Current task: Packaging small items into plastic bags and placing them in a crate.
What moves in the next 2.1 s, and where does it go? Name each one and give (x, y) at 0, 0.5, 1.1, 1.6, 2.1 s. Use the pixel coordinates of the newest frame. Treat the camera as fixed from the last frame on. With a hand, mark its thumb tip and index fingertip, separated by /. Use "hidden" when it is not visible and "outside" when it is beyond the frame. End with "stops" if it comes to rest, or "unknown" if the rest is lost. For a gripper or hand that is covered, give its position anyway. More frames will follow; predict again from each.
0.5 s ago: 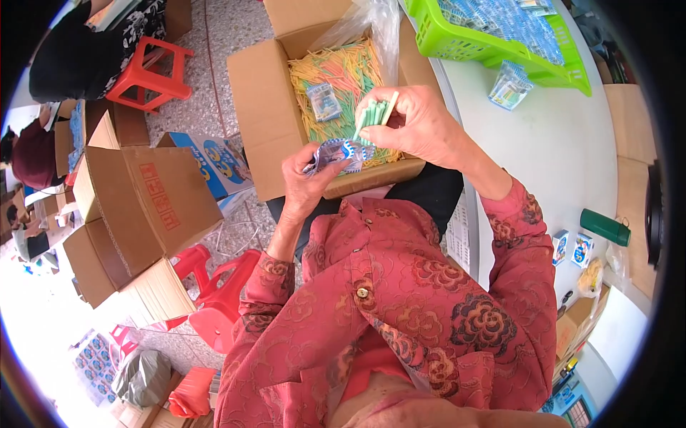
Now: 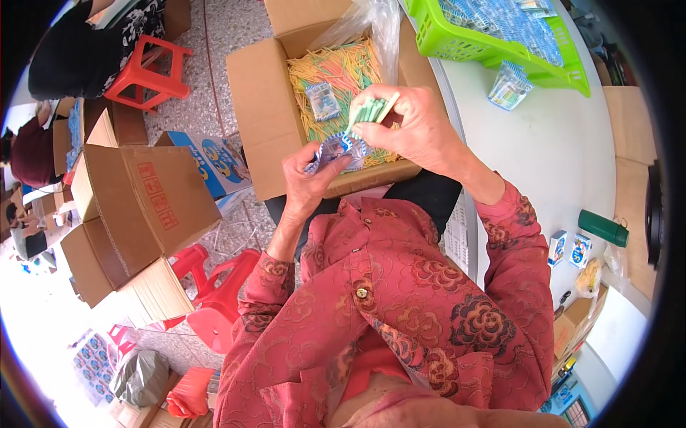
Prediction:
right hand: (361, 129)/(358, 121) (373, 119)/(367, 118) (370, 131)/(366, 124) (366, 138)/(366, 131) (359, 135)/(359, 124)

